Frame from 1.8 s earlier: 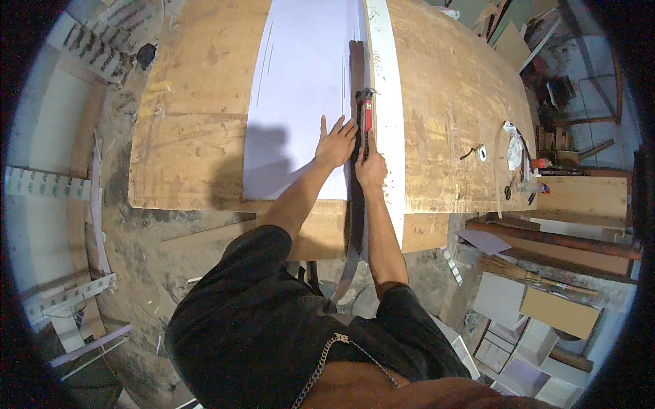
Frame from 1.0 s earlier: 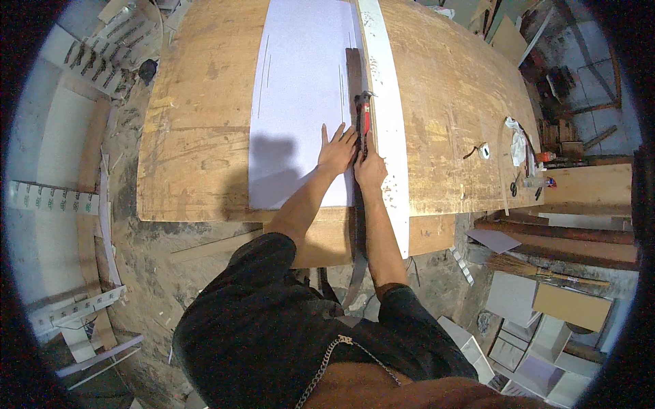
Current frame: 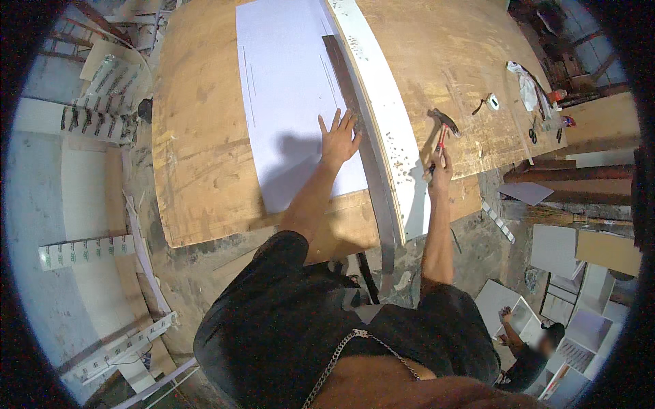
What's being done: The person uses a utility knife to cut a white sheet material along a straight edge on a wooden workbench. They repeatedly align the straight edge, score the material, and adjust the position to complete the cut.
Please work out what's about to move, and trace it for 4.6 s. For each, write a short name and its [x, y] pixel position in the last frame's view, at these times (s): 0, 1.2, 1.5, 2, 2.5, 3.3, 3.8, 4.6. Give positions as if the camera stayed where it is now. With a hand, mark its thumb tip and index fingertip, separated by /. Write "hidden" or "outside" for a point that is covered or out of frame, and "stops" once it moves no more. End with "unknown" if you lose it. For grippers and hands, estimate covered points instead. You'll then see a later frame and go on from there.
long dark brown strip: [372, 169] [377, 184] [379, 184] [378, 179] [376, 175] [369, 155] [369, 153] [367, 148]
right hand: [436, 153]/[441, 147] [387, 274]/[396, 257] [385, 273]/[397, 252] [384, 253]/[392, 230] [377, 227]/[380, 204] [368, 180]/[366, 159] [367, 177]/[365, 158] [364, 167]/[364, 149]

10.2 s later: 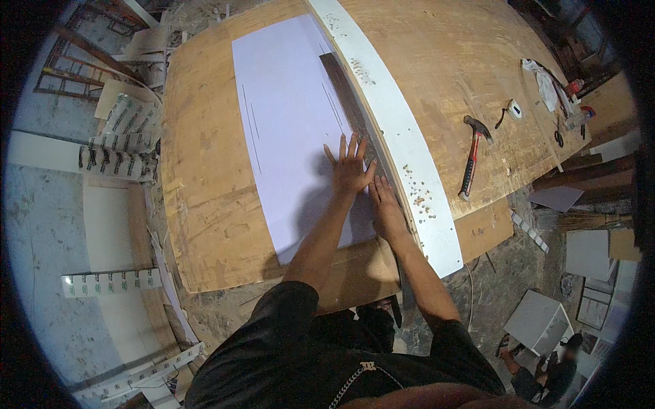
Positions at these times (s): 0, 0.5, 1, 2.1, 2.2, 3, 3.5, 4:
long dark brown strip: [378, 176] [376, 176] [377, 178] [374, 180] [375, 182] [374, 206] [352, 195] [364, 208]
left hand: [374, 164]/[363, 139] [372, 161]/[361, 138] [373, 162]/[362, 139] [367, 158]/[356, 137] [368, 160]/[357, 138] [369, 161]/[355, 140] [348, 148]/[334, 127] [361, 158]/[348, 136]
right hand: [383, 212]/[374, 180] [382, 210]/[374, 180] [381, 202]/[373, 178] [367, 206]/[371, 185] [369, 219]/[368, 198] [403, 360]/[408, 362] [444, 343]/[443, 343] [537, 236]/[531, 236]

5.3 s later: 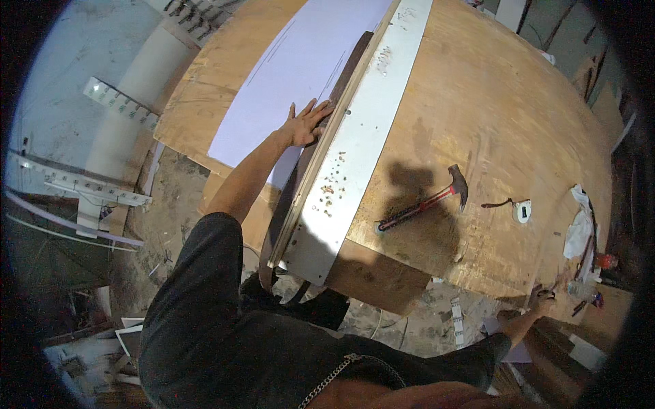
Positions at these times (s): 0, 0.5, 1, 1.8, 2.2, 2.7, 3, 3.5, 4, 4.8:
black-handled scissors: [548, 292] [401, 226] [296, 105] [306, 97] [309, 95] [305, 97] [309, 100] [294, 104] [298, 105] [305, 110]
long dark brown strip: [303, 164] [330, 170] [331, 170] [330, 170] [330, 171] [332, 170] [327, 173] [326, 176] [326, 182] [316, 178]
left hand: [327, 131]/[332, 109] [342, 135]/[347, 115] [341, 136]/[348, 115] [339, 143]/[346, 115] [339, 143]/[347, 115] [339, 138]/[345, 112] [330, 160]/[336, 129] [328, 160]/[337, 130] [326, 170]/[337, 140] [297, 220]/[295, 195]
right hand: [548, 286]/[556, 291] [438, 265]/[452, 259] [337, 138]/[348, 141] [337, 134]/[353, 130] [342, 125]/[354, 123] [340, 132]/[353, 127] [346, 128]/[358, 128] [333, 135]/[345, 132] [332, 135]/[348, 131] [336, 139]/[356, 129]

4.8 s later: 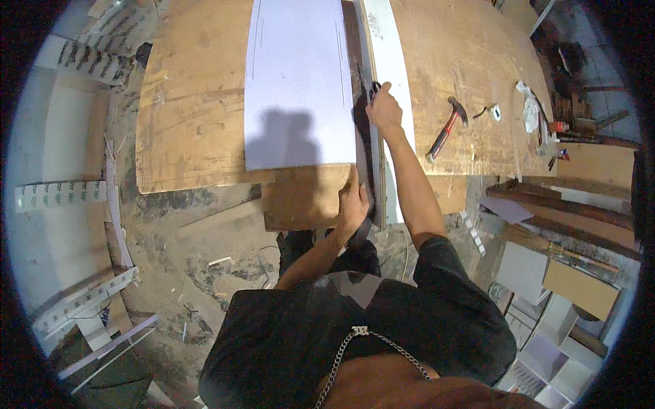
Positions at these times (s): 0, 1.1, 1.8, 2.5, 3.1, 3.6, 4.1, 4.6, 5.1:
black-handled scissors: [372, 87] [372, 79] [372, 71] [370, 69] [368, 72] [370, 78] [367, 83] [369, 73] [370, 74]
long dark brown strip: [363, 143] [364, 134] [364, 129] [362, 127] stops
left hand: [363, 185]/[352, 165] [363, 169]/[358, 155] [364, 166]/[357, 152] [363, 161]/[356, 148] [361, 159]/[357, 144] [361, 158]/[353, 140] [362, 156]/[355, 138] [361, 154]/[353, 136] [361, 150]/[353, 131]
right hand: [372, 104]/[386, 92] [372, 87]/[383, 84] [371, 80]/[382, 76] [367, 80]/[380, 74] [366, 85]/[377, 79] [369, 94]/[380, 86] [366, 98]/[377, 91] [368, 87]/[379, 80] [369, 89]/[380, 81]

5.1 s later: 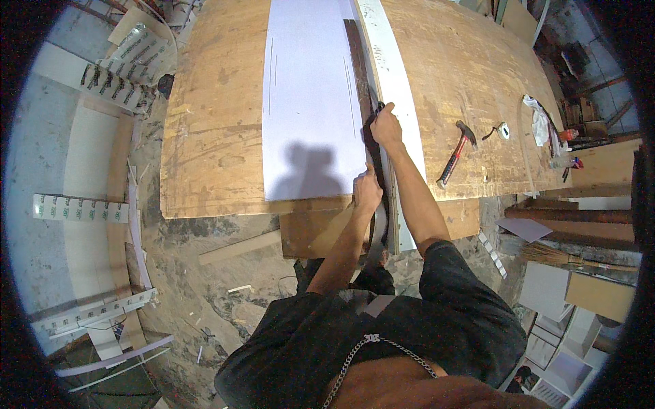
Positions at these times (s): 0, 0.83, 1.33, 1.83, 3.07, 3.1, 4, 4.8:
left hand: [374, 180]/[365, 162] [372, 164]/[366, 147] [371, 160]/[368, 151] [372, 157]/[364, 136] [376, 183]/[364, 169] [376, 184]/[364, 170] [373, 155]/[361, 139] [374, 164]/[363, 148]

